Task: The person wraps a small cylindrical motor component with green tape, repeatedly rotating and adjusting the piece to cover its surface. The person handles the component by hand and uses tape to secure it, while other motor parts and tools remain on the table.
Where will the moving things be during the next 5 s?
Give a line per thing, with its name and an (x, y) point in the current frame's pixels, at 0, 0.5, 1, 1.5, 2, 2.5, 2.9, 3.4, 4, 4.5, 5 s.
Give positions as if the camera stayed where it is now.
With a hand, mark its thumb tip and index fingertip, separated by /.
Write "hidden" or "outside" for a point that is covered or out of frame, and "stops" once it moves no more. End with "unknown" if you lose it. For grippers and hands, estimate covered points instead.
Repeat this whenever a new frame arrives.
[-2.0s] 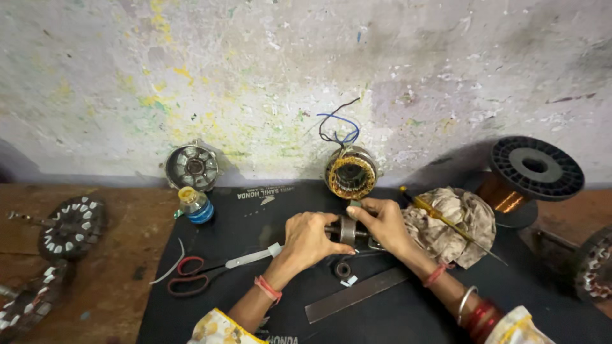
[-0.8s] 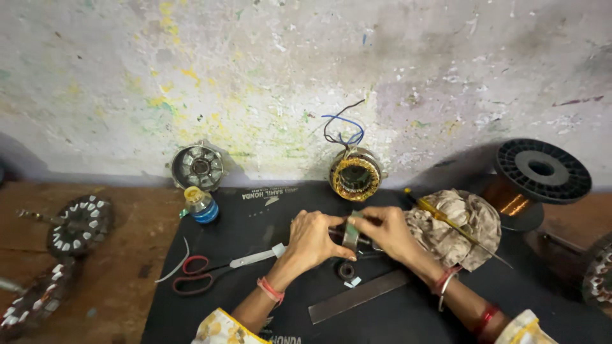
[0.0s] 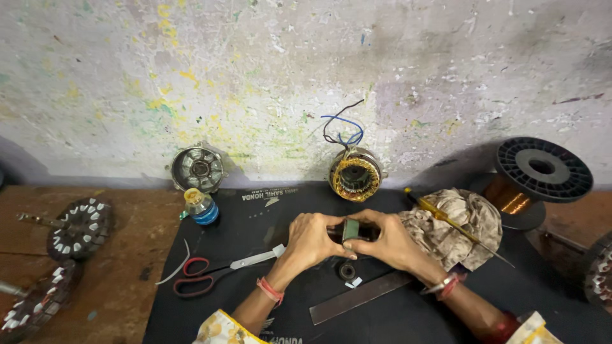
green strip with brown backing: (351, 229) (357, 211) (359, 211) (349, 229) (348, 231) (351, 222) (351, 220) (356, 218) (364, 205) (351, 233) (355, 218)
left hand: (355, 258)/(343, 222) (356, 258)/(342, 225) (350, 252)/(340, 220) (351, 255)/(334, 235) (351, 261)/(334, 236) (351, 261)/(334, 235) (350, 261)/(335, 237) (350, 266)/(338, 235) (351, 256)/(339, 215) (351, 259)/(338, 223) (349, 265)/(341, 226)
right hand: (350, 241)/(352, 219) (354, 216)/(365, 226) (361, 212)/(356, 209) (351, 243)/(348, 219) (346, 244)/(348, 219) (347, 231)/(351, 224) (345, 228)/(354, 225) (347, 225)/(358, 223) (363, 211)/(357, 205) (350, 223)/(351, 222) (350, 220)/(356, 227)

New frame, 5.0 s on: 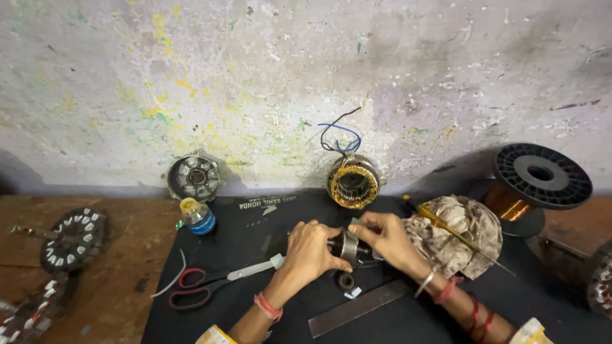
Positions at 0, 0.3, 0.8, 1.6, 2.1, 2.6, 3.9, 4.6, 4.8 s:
cylindrical metal motor rotor: (349, 247) (351, 248) (341, 234) (341, 238) (340, 239) (336, 235) (332, 238) stops
green strip with brown backing: (355, 226) (356, 225) (365, 224) (353, 240) (354, 244) (348, 238) hidden hidden hidden
left hand: (348, 273)/(340, 233) (351, 273)/(342, 233) (348, 252)/(340, 219) (347, 261)/(344, 223) (348, 264)/(342, 216) (348, 256)/(342, 221) (339, 260)/(343, 227) (334, 234)/(337, 207) (338, 254)/(340, 219)
right hand: (349, 228)/(355, 234) (352, 226)/(364, 236) (373, 216)/(366, 211) (357, 246)/(358, 231) (356, 247)/(355, 233) (350, 245)/(350, 231) (357, 253)/(342, 244) (341, 230)/(340, 229) (348, 252)/(335, 240)

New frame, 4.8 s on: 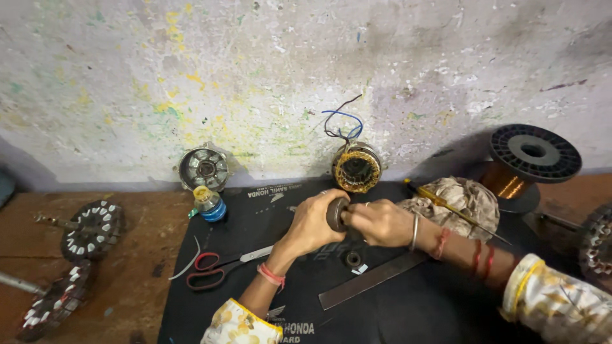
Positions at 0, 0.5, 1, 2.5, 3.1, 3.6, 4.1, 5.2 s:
cylindrical metal motor rotor: (338, 214) (339, 209) (332, 200) (330, 200) (336, 203) (331, 202) (334, 202) (342, 198)
green strip with brown backing: hidden (352, 218) (375, 205) (335, 187) (335, 182) (341, 194) (331, 180) (351, 185)
left hand: (345, 233)/(346, 201) (340, 214)/(343, 188) (354, 216)/(343, 187) (350, 219)/(338, 191) (354, 223)/(340, 196) (351, 221)/(340, 192) (352, 224)/(340, 193) (346, 218)/(346, 183)
right hand: (355, 231)/(343, 219) (355, 210)/(353, 208) (387, 193)/(378, 191) (344, 192)/(349, 194) (343, 187)/(348, 193) (345, 191)/(352, 197) (338, 182)/(345, 188) (353, 181)/(352, 174)

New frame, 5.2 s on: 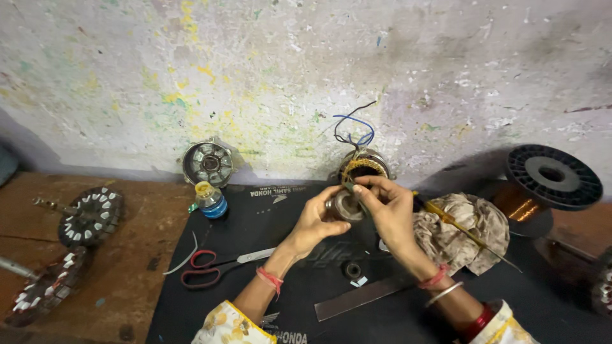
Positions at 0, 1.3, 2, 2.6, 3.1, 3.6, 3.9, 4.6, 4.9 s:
cylindrical metal motor rotor: (346, 206) (339, 201) (326, 201) (329, 204) (335, 206) stops
green strip with brown backing: (356, 193) (343, 185) (339, 207) (357, 200) (352, 212) (348, 214) (344, 213) (349, 214) (345, 212)
left hand: (349, 228)/(351, 191) (325, 187)/(331, 196) (313, 189)/(322, 188) (312, 188)/(324, 188) (322, 188)/(332, 195) (318, 188)/(328, 192) (322, 188)/(334, 191) (317, 188)/(327, 191) (321, 188)/(333, 190)
right hand: (359, 190)/(358, 182) (349, 191)/(341, 192) (340, 198)/(329, 186) (362, 196)/(352, 198) (352, 199)/(348, 187) (347, 206)/(330, 195) (343, 191)/(329, 192) (343, 197)/(329, 194) (338, 187)/(328, 191)

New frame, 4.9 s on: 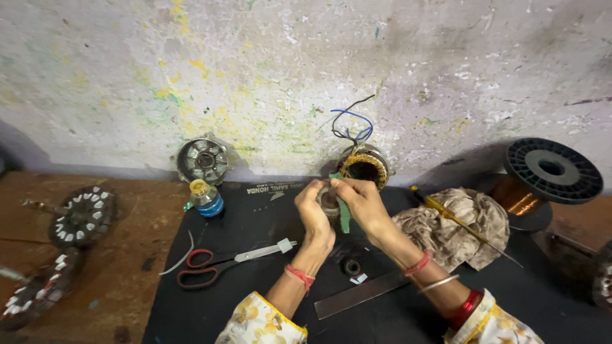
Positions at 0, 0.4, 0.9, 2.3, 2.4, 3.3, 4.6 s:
green strip with brown backing: (342, 207) (346, 205) (345, 207) (340, 187) (340, 188) (353, 198) (359, 205)
left hand: (318, 184)/(330, 185) (321, 184)/(336, 186) (320, 185)/(335, 185) (309, 177)/(322, 183) (312, 178)/(324, 184) (327, 181)/(339, 188) (312, 175)/(340, 196)
right hand: (335, 182)/(325, 186) (339, 177)/(325, 182) (340, 182)/(326, 183) (343, 190)/(343, 190) (339, 189)/(344, 192) (346, 188)/(333, 183) (347, 196)/(344, 191)

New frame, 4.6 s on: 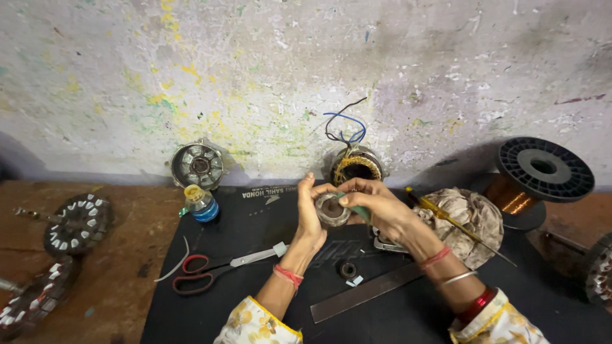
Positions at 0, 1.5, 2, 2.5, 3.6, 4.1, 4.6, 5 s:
cylindrical metal motor rotor: (332, 209) (323, 207) (317, 203) (322, 207) (334, 212) (326, 209) (319, 206) (325, 210)
green strip with brown backing: (356, 208) (337, 196) (331, 187) (341, 169) (338, 185) (356, 164) (339, 201) (345, 214)
left hand: (309, 179)/(337, 199) (302, 175)/(322, 189) (301, 173)/(315, 184) (313, 178)/(328, 192) (330, 193)/(343, 194) (314, 175)/(338, 198) (305, 174)/(323, 183) (312, 172)/(334, 179)
right hand: (344, 199)/(341, 194) (336, 183)/(331, 185) (340, 221)/(323, 183) (359, 164)/(351, 163) (342, 187)/(341, 171) (347, 173)/(344, 171) (345, 194)/(329, 196) (331, 205)/(320, 179)

